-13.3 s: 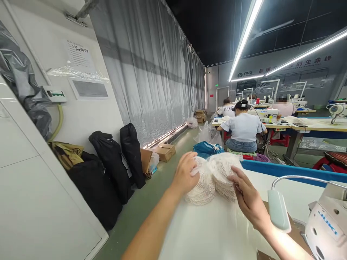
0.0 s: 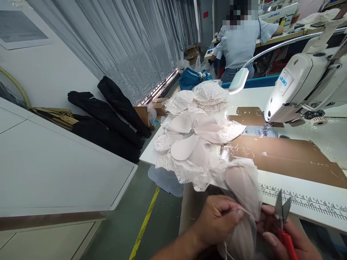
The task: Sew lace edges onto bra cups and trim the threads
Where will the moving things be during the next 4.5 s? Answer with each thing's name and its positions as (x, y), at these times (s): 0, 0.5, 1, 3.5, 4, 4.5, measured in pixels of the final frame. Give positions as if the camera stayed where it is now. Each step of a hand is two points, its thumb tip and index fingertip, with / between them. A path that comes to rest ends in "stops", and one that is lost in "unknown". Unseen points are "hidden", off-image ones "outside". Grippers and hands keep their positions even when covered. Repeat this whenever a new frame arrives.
red-handled scissors: hidden hidden (265, 235) hidden hidden outside
pale pink lace bra cup: (240, 206) (246, 224) (252, 244) (256, 247) (335, 210) outside

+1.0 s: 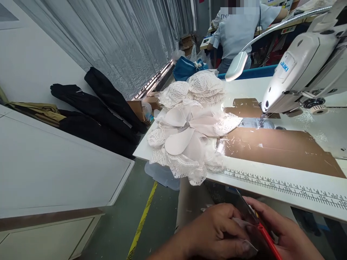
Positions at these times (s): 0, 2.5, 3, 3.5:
red-handled scissors: (259, 225) hidden hidden outside
pale pink lace bra cup: (247, 235) (251, 237) (330, 200) outside
left hand: (255, 255)/(261, 250) (258, 242)/(255, 233) unknown

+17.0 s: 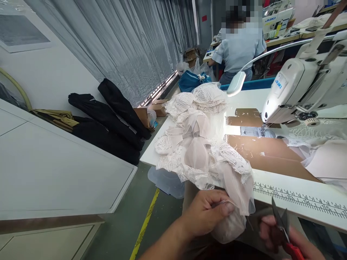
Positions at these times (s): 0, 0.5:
pale pink lace bra cup: (234, 195) (260, 216)
left hand: (234, 207)/(242, 215) outside

